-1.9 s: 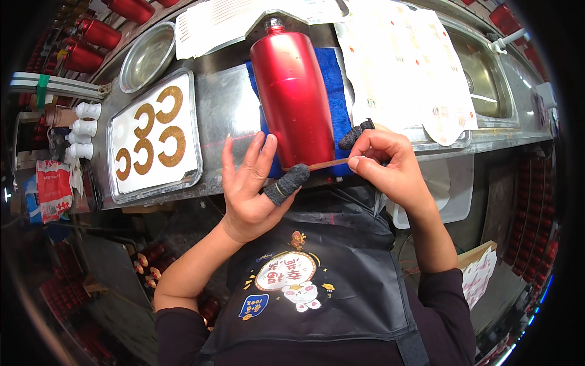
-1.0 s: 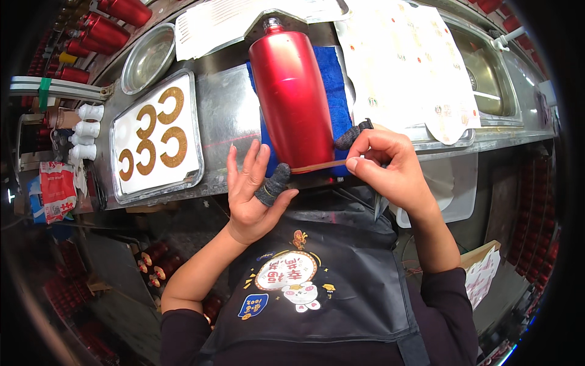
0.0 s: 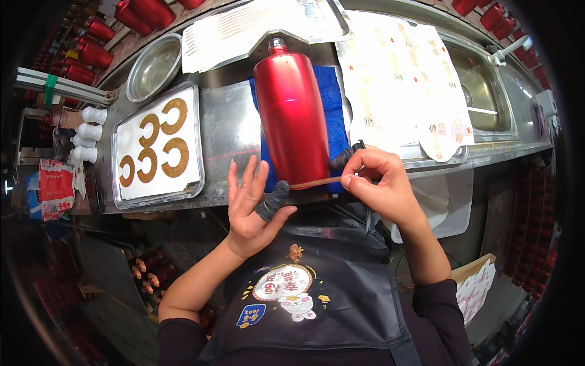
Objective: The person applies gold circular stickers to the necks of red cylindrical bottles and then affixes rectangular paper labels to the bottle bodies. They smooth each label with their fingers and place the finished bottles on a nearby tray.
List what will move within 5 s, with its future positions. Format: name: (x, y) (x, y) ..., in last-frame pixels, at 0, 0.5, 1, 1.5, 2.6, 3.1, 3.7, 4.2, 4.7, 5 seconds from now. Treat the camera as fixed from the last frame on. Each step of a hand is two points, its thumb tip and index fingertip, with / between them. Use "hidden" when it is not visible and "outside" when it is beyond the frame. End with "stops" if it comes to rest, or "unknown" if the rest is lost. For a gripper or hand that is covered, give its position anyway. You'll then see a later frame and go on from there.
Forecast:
dark blue scraper: (370, 220) (372, 221) (374, 222) hidden (379, 223) (375, 237) (375, 216) (361, 213) (374, 225) (369, 213)
left hand: (290, 207)/(285, 184) (311, 185)/(317, 160) (286, 206)/(278, 181) (291, 196)/(307, 182) (290, 205)/(287, 184) (284, 206)/(278, 185) (281, 200)/(288, 184) (308, 184)/(315, 157) (283, 205)/(279, 183) (285, 199)/(292, 183)
right hand: (345, 180)/(348, 182) (343, 177)/(345, 179) (349, 182)/(353, 185) (347, 176)/(350, 178) (356, 183)/(361, 184) (354, 193)/(359, 194) (353, 175)/(358, 178) (336, 176)/(343, 178) (349, 183)/(353, 184) (345, 175)/(351, 177)

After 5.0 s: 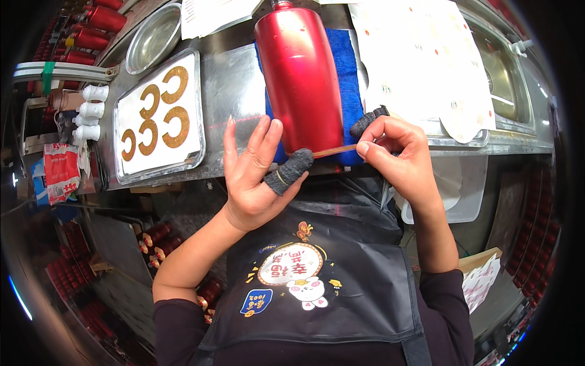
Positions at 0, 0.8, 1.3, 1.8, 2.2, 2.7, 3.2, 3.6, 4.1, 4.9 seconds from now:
red bottle: (299, 78) (298, 78) (301, 78) (295, 78) (296, 78) (295, 78) (275, 80) (277, 79) (281, 78) (283, 78)
thin gold strip sticker: (329, 152) (315, 155) (323, 153) (317, 154) (316, 156) (326, 152) (288, 155) (305, 152) (302, 153) (314, 149)
dark blue scraper: (385, 192) (373, 203) (375, 194) (368, 201) (355, 201) (338, 202) (319, 203) hidden hidden hidden
left hand: (292, 171)/(300, 154) (296, 176)/(285, 147) (292, 170)/(299, 153) (311, 153)/(300, 113) (291, 177)/(284, 152) (287, 175)/(288, 153) (270, 179)/(271, 153) (272, 178)/(269, 152) (272, 181)/(269, 159) (277, 177)/(281, 155)
right hand: (360, 147)/(366, 150) (344, 155)/(351, 157) (349, 149)/(355, 152) (351, 152)/(351, 148) (299, 155)/(341, 111) (312, 151)/(340, 113) (303, 149)/(322, 118) (292, 154)/(321, 113) (292, 154)/(324, 110) (306, 151)/(329, 113)

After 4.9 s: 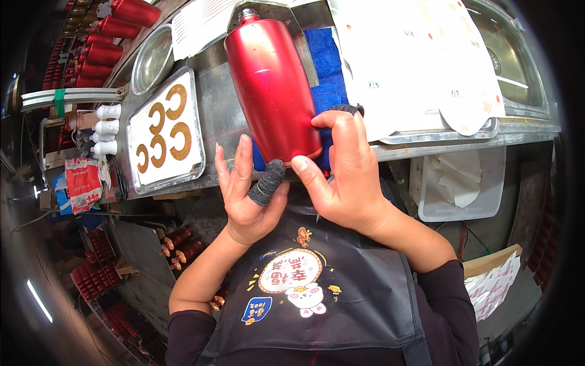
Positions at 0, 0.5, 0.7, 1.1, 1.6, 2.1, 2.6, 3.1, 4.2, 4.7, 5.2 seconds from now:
red bottle: (272, 88) (265, 88) (265, 88) (268, 87) (273, 84) (268, 85) (286, 84) (282, 79) (276, 98) (279, 97) (290, 87)
thin gold strip sticker: (310, 156) (283, 162) (304, 154) (307, 154) (279, 160) (282, 156) (298, 157) (300, 161) (293, 175) (300, 172) (308, 168)
gold-lettered label decal: hidden hidden hidden hidden hidden hidden hidden (486, 42) (473, 47) (496, 63) (516, 70)
dark blue scraper: hidden (311, 209) (314, 208) (321, 205) (330, 202) hidden hidden hidden (499, 74) (510, 82) (523, 96)
right hand: (298, 160)/(318, 120) (299, 150)/(309, 121) (297, 148)/(309, 119) (293, 158)/(310, 119) (323, 145)/(320, 118) (319, 180)/(301, 164) (334, 178)/(327, 154) (333, 184)/(316, 164) (477, 31)/(482, 43) (495, 50)/(498, 55) (514, 65)/(514, 68)

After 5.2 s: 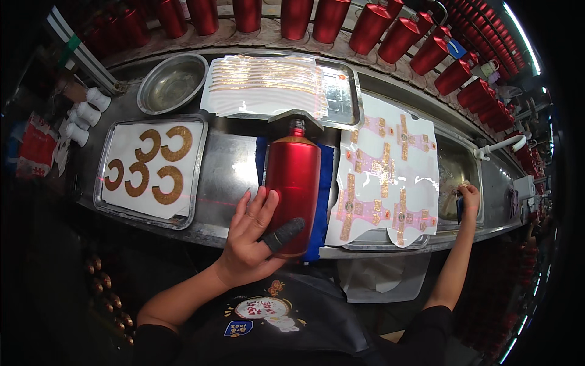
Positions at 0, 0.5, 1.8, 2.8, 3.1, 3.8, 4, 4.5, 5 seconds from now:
gold-lettered label decal: (460, 190) (379, 147) (300, 200) (290, 196) (287, 195) stops
dark blue scraper: (460, 209) (415, 193) (333, 266) hidden hidden hidden hidden hidden hidden
left hand: (292, 252)/(299, 226) (249, 160)/(278, 162) (254, 216)/(236, 180) (281, 240)/(275, 198) (277, 237)/(273, 194) (263, 231)/(246, 182) (264, 220)/(248, 176) (266, 224)/(247, 175) (272, 234)/(251, 177)
right hand: (460, 185)/(459, 187) (405, 125)/(400, 126) (329, 227)/(329, 221) (292, 238)/(294, 187) (296, 230)/(304, 175) (292, 231)/(300, 170) (292, 230)/(297, 171) (291, 230)/(301, 167) (300, 242)/(306, 181)

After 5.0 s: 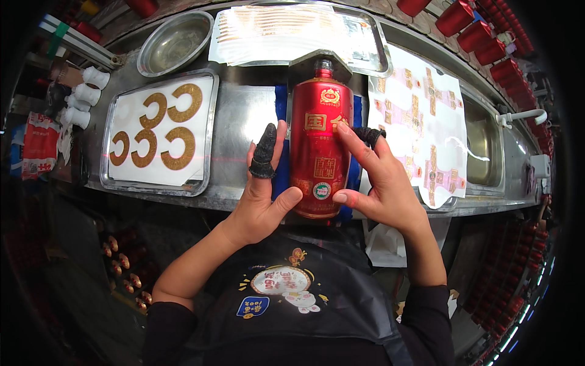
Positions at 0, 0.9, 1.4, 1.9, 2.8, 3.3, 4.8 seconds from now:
left hand: (301, 193)/(275, 128) (313, 201)/(308, 137) (312, 203)/(310, 141) (313, 200)/(307, 131) (310, 198)/(298, 126) (305, 195)/(289, 122) (310, 204)/(293, 131)
right hand: (333, 202)/(338, 132) (327, 199)/(332, 131) (323, 198)/(329, 131) (330, 190)/(337, 117) (332, 195)/(343, 127) (337, 197)/(340, 133) (371, 150)/(371, 106)

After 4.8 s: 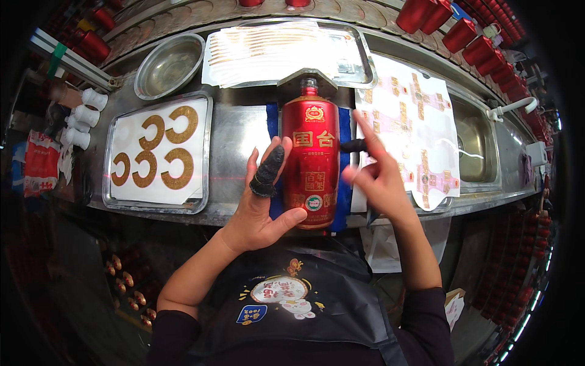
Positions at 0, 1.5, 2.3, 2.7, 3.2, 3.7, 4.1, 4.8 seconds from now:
gold-lettered label decal: (314, 159) (319, 163) (321, 157) (319, 157) (317, 162) (290, 154) (289, 157) (335, 164)
dark blue scraper: (371, 212) (343, 130) (285, 239) (320, 225) (326, 244) (326, 204) (360, 192) (308, 224)
left hand: (305, 216)/(283, 147) (300, 136)/(281, 121) (257, 191)/(240, 153) (273, 210)/(254, 159) (323, 226)/(284, 149) (311, 226)/(275, 148) (308, 225)/(276, 151) (321, 214)/(303, 158)
right hand: (360, 160)/(358, 118) (347, 119)/(353, 98) (296, 245)/(288, 240) (327, 238)/(317, 237) (325, 245)/(330, 237) (323, 208)/(337, 197) (351, 189)/(359, 188) (320, 226)/(314, 213)

